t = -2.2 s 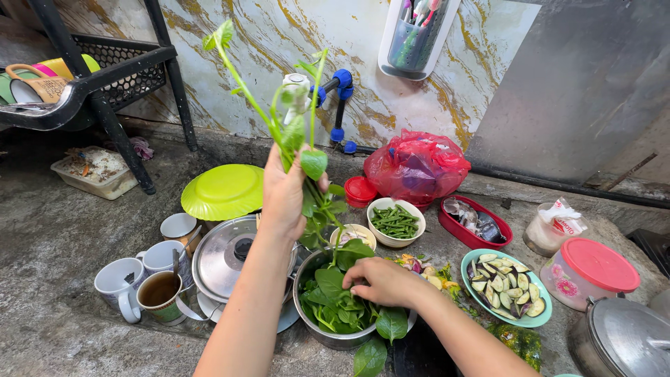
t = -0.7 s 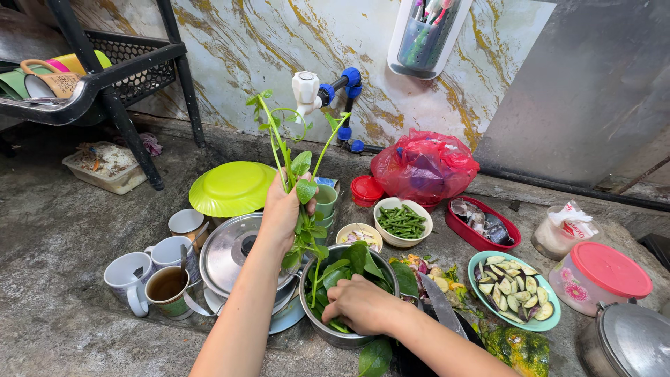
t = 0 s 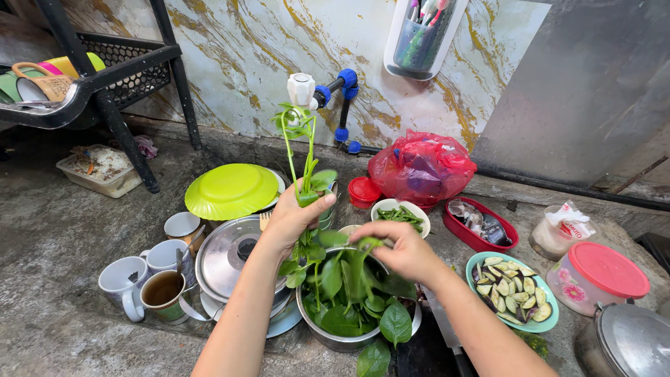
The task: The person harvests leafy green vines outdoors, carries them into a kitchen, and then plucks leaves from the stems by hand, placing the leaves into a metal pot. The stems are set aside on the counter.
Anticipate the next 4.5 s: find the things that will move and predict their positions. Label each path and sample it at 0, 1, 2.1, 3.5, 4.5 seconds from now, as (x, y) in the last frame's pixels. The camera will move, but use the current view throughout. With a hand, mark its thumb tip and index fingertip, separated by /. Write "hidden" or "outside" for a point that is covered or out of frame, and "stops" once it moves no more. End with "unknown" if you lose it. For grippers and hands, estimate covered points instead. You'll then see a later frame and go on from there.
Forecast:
bunch of leafy green vines: (308, 209) (254, 196) (293, 224) (282, 227) (291, 239)
left hand: (329, 197)/(324, 191) (268, 181)/(260, 162) (302, 211)/(309, 204) (293, 217)/(299, 207) (301, 228)/(299, 215)
right hand: (376, 250)/(354, 238) (312, 259)/(313, 255) (383, 290)/(385, 284) (340, 305)/(320, 290) (369, 300)/(355, 275)

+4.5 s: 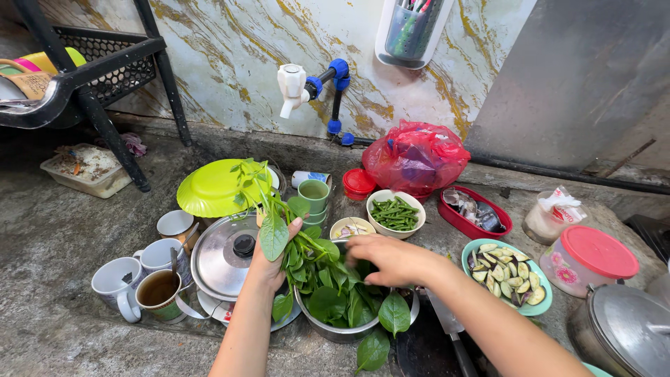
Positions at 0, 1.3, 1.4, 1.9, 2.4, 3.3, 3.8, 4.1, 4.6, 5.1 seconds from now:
bunch of leafy green vines: (288, 232) (282, 223) (286, 225) (295, 229) (288, 237) (309, 245) (320, 240) (334, 197) (453, 257) (433, 265)
loose green leaf: hidden hidden hidden (397, 268) (403, 232) hidden hidden hidden hidden hidden
left hand: (298, 221)/(295, 208) (289, 211)/(289, 201) (294, 214)/(292, 202) (301, 217)/(297, 204) (294, 226)/(292, 217) (325, 235)/(318, 223) (336, 230)/(325, 218) (355, 203)/(347, 177) (439, 268)/(452, 242) (416, 244)/(426, 235)
right hand: (368, 290)/(354, 266) (365, 301)/(354, 276) (375, 280)/(366, 256) (397, 269)/(400, 256) (412, 223)/(408, 213) (383, 347)/(370, 337) (367, 368)/(357, 360) (346, 298)/(344, 285) (470, 302)/(468, 298) (484, 259)/(483, 250)

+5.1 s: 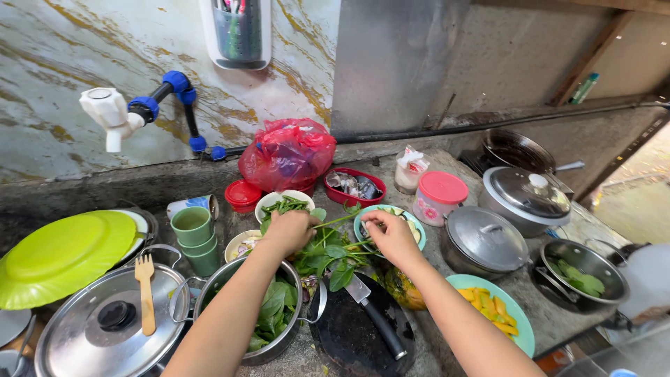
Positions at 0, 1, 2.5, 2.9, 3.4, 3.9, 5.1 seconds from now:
long curved vine stem: hidden (224, 133) (208, 225) (215, 239) (239, 248) (256, 248) (209, 281)
left hand: (312, 235)/(318, 224) (226, 181)/(239, 171) (205, 255)/(217, 243) (215, 266)/(220, 256) (234, 263)/(240, 255) (253, 258)/(259, 249) (178, 315)/(184, 312)
right hand: (367, 227)/(364, 220) (322, 223)/(312, 223) (253, 269)/(253, 269) (241, 258)/(238, 253) (242, 268)/(242, 263) (261, 258)/(262, 255) (262, 232)/(248, 237)

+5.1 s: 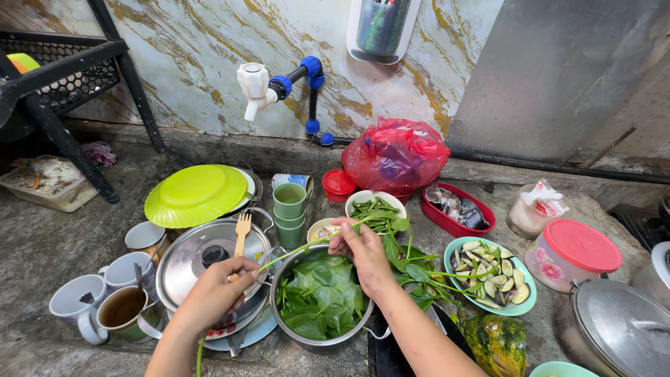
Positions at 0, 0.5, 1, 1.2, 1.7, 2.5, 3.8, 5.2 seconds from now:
long curved vine stem: (288, 256) (314, 245) (289, 264) (308, 263) (258, 243) (277, 264) (295, 316) (302, 260)
left hand: (255, 276)/(261, 275) (309, 245)/(309, 241) (293, 238)/(301, 240) (312, 237)/(320, 240) (259, 233)/(265, 243) (282, 250)/(288, 257) (315, 233)/(314, 232) (313, 239)/(312, 232)
right hand: (347, 227)/(333, 227) (337, 254)/(335, 240) (333, 263)/(330, 253) (322, 272)/(320, 260) (353, 242)/(353, 226) (339, 237)/(341, 235) (354, 235)/(355, 221) (366, 228)/(365, 229)

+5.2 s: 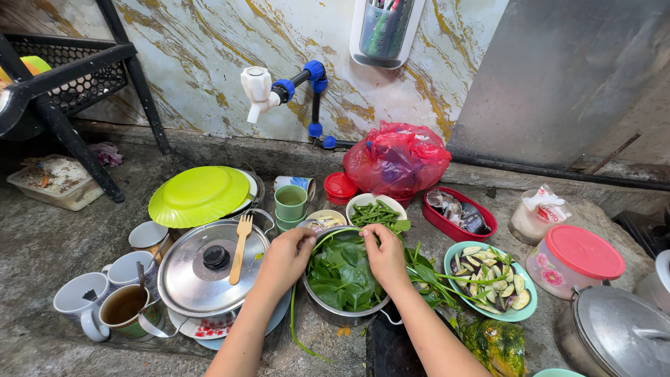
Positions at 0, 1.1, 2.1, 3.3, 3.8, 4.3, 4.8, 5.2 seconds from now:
long curved vine stem: (301, 262) (327, 250) (340, 245) (479, 222) (497, 244) (508, 266) (517, 235) hidden
leafy vine sprig: hidden hidden hidden hidden (427, 281) (381, 224) (352, 237) (350, 232)
left hand: (312, 241)/(312, 234) (324, 256)/(320, 253) (302, 232)/(305, 227) (425, 256)/(426, 252) (447, 282)/(452, 283) (352, 187)/(350, 184) (305, 211)/(304, 213) (292, 209)/(295, 214)
right hand: (366, 230)/(365, 232) (349, 247)/(344, 234) (347, 246)/(344, 244) (494, 226)/(487, 228) (516, 250)/(509, 249) (495, 275)/(495, 267) (514, 260)/(519, 250) (431, 280)/(424, 242)

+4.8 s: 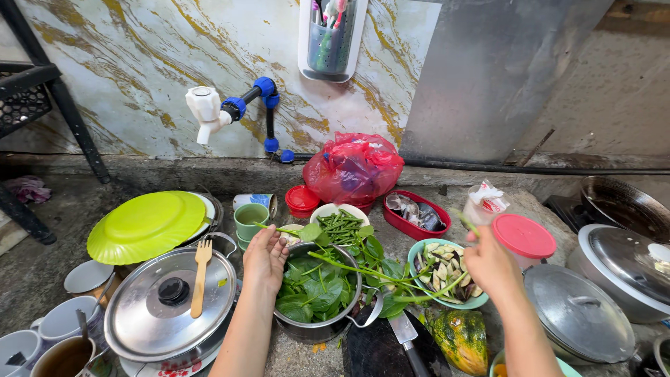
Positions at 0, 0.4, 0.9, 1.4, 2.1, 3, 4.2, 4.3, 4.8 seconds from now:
leafy vine sprig: (319, 249) (317, 244) (307, 202) (282, 191) (349, 213) (351, 219) (334, 236) (333, 235) (348, 229)
left hand: (270, 228)/(268, 231) (255, 228)/(259, 233) (264, 222)/(267, 225) (252, 220)/(258, 222) (321, 235)/(329, 234) (331, 243)/(337, 240) (308, 247)/(310, 242) (307, 247)/(310, 241) (330, 250)/(341, 247)
right hand: (470, 252)/(472, 241) (400, 281)/(389, 245) (348, 259)/(350, 224) (400, 232)/(399, 236) (373, 234)/(366, 202) (344, 242)/(345, 232) (399, 252)/(391, 249) (397, 249)/(392, 246) (352, 219)/(345, 222)

